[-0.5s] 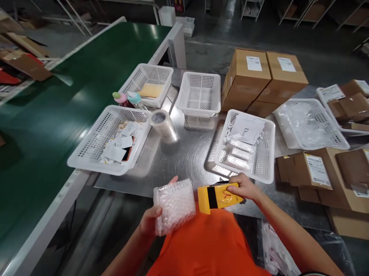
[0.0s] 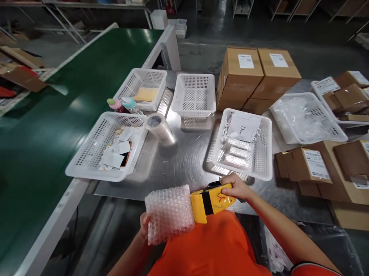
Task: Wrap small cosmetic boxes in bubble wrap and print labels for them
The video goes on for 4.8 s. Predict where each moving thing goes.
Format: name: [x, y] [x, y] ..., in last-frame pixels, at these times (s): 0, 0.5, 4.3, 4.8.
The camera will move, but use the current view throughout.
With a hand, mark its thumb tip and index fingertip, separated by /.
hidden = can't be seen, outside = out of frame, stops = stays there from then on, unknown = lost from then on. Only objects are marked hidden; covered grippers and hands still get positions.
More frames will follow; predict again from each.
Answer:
bubble-wrapped small box: [170, 213] hidden [158, 200] [136, 197]
yellow tape dispenser: [213, 202] [216, 197] [203, 192] [188, 192]
right hand: [220, 191]/[229, 192] [226, 184]/[227, 190] [206, 185]/[219, 190] [190, 182]/[208, 185]

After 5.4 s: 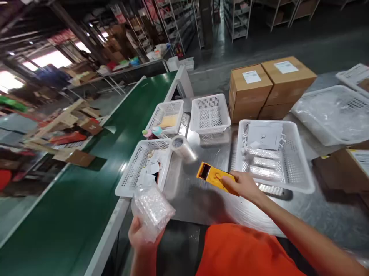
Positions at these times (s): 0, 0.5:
bubble-wrapped small box: [152, 211] [195, 203]
yellow tape dispenser: [218, 178] [341, 217]
left hand: [134, 213]/[145, 196] [187, 206]/[189, 194]
right hand: [221, 177]/[229, 186] [324, 228]/[327, 229]

